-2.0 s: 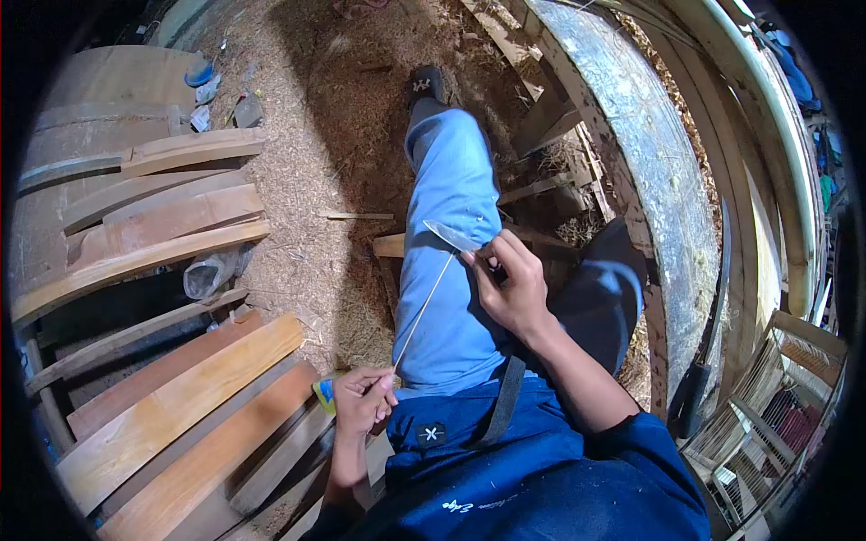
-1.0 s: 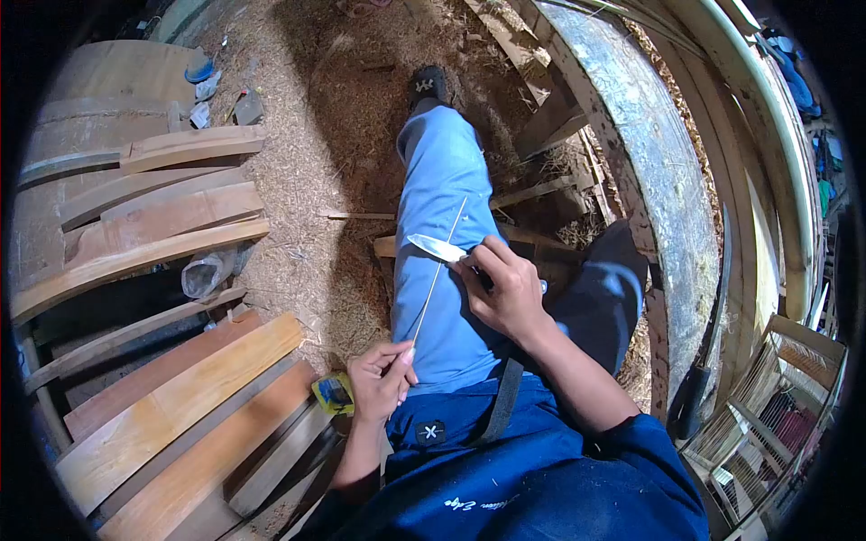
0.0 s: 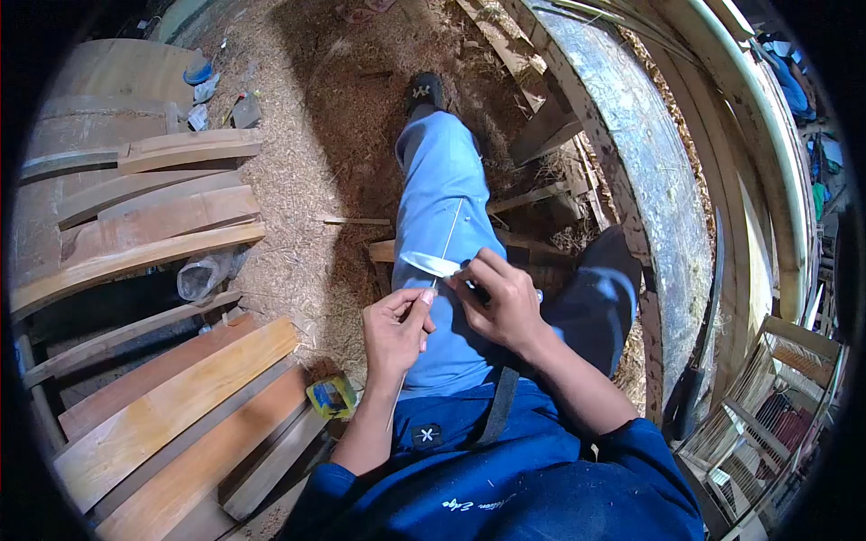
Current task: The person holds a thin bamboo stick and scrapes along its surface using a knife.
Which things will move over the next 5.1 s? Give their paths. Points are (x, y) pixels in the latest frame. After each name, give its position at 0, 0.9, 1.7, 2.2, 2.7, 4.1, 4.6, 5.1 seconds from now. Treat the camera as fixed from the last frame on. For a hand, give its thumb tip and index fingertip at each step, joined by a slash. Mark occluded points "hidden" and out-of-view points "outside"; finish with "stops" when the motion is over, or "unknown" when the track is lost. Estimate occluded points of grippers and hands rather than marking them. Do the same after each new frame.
thin bamboo stick: (432, 288) (423, 309) (419, 317) (418, 318) (420, 320) stops
small steel knife: (444, 269) (443, 272) (448, 266) (454, 265) (468, 257) (475, 263) (474, 271) (460, 285)
left hand: (431, 293)/(435, 297) (421, 316)/(424, 319) (418, 326)/(420, 328) (417, 327)/(421, 330) stops
right hand: (457, 289)/(468, 284) (457, 283)/(469, 283) (462, 277)/(473, 277) (468, 276)/(482, 278) (479, 271)/(491, 273) (480, 281)/(491, 282) (483, 286)/(500, 288) (471, 291)/(486, 294)

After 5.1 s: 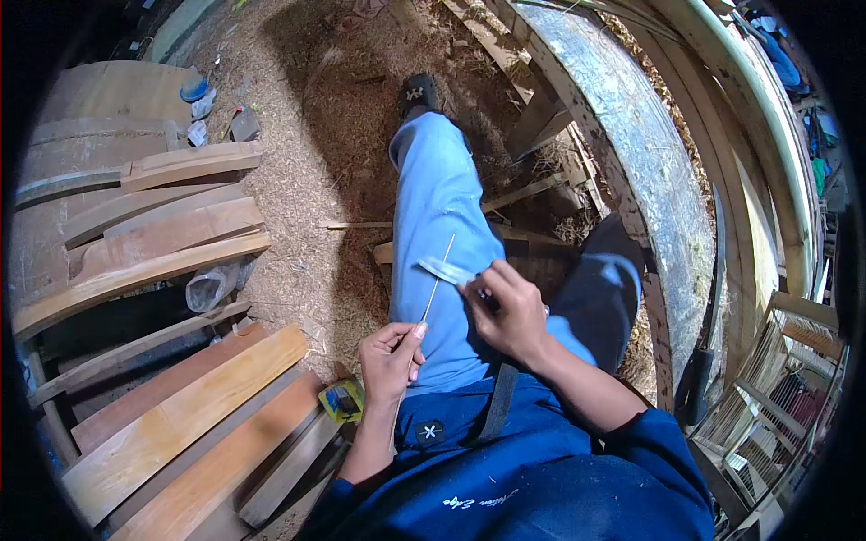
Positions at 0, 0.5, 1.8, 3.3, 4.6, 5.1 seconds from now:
small steel knife: (459, 277) (461, 272) (465, 272) (462, 281) (460, 297) (463, 288)
right hand: (469, 283)/(484, 285) (471, 279)/(486, 281) (477, 287)/(487, 286) (473, 293)/(488, 290) (472, 312)/(486, 311) (478, 304)/(492, 301)

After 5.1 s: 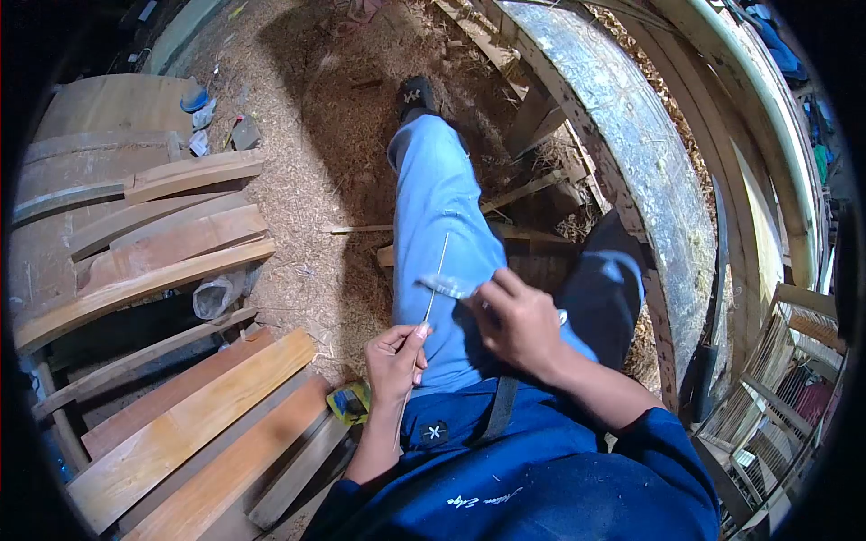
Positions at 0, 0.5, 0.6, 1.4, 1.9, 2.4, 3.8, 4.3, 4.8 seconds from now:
thin bamboo stick: (426, 319) (427, 319) (428, 319) (427, 320) (427, 324) (428, 292) (428, 308) stops
small steel knife: (459, 289) (461, 273) (445, 305) (443, 285) (448, 273) (435, 280) (445, 267) (433, 288) (452, 253)
left hand: (423, 328)/(430, 333) (423, 328)/(430, 334) (424, 327)/(431, 334) (424, 329)/(429, 335) (423, 333)/(429, 338) (428, 300)/(434, 307) (425, 314)/(433, 325) stops
right hand: (474, 305)/(488, 302) (473, 291)/(486, 289) (460, 317)/(472, 313) (456, 303)/(464, 300) (461, 286)/(473, 285) (447, 295)/(461, 288) (459, 286)/(469, 281) (455, 296)/(464, 291) (461, 273)/(473, 270)

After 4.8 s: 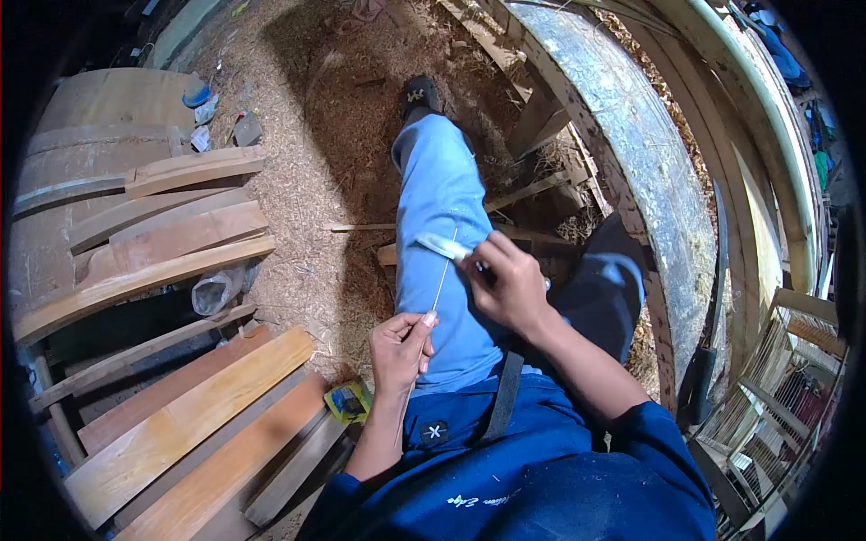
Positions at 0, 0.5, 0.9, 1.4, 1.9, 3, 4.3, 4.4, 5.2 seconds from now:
small steel knife: (456, 252) (456, 248) (454, 255) (436, 290) (466, 239) (469, 239) (454, 278) (472, 241) (455, 270)
right hand: (464, 272)/(476, 269) (465, 271)/(478, 268) (461, 274)/(473, 272) (454, 297)/(466, 293) (471, 260)/(482, 257) (471, 260)/(484, 258) (466, 287)/(478, 283) (475, 262)/(489, 262) (461, 290)/(475, 288)

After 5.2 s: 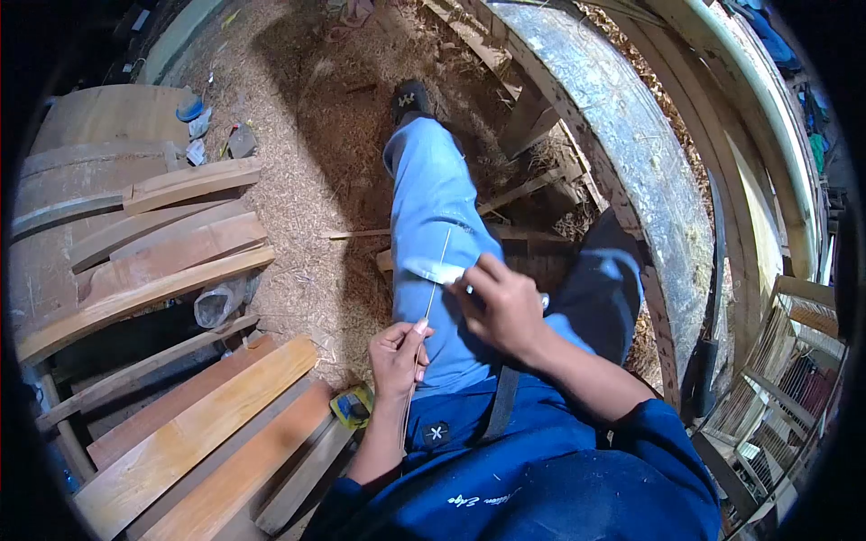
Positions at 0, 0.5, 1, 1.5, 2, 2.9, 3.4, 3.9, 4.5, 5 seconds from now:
small steel knife: (449, 275) (452, 269) (458, 247) (438, 294) (465, 242) (464, 269) (462, 273) (461, 273) (448, 290) (459, 255)
right hand: (456, 294)/(470, 291) (460, 282)/(474, 279) (463, 268)/(476, 267) (454, 301)/(464, 296) (468, 266)/(481, 264) (476, 280)/(489, 279) (474, 287)/(487, 285) (474, 283)/(486, 279) (461, 296)/(474, 292) (466, 275)/(480, 274)

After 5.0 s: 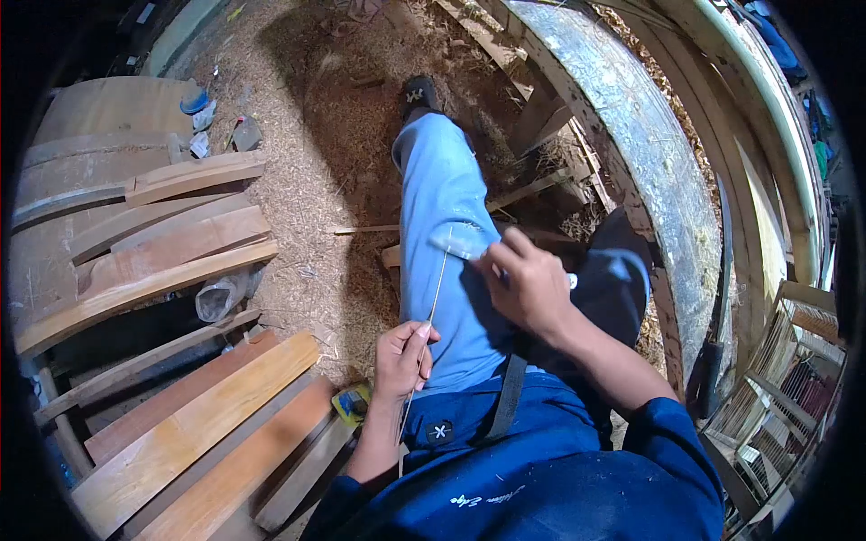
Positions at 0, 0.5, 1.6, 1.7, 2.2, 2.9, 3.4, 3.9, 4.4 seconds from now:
small steel knife: (472, 252) (468, 271) (471, 266) (462, 295) (488, 242) (474, 261) (482, 248) (463, 285) (478, 255)
right hand: (479, 273)/(493, 272) (483, 278)/(495, 274) (478, 287)/(494, 286) (474, 302)/(488, 299) (489, 265)/(504, 265) (481, 279)/(495, 278) (486, 267)/(500, 267) (477, 291)/(490, 288) (482, 276)/(497, 274)

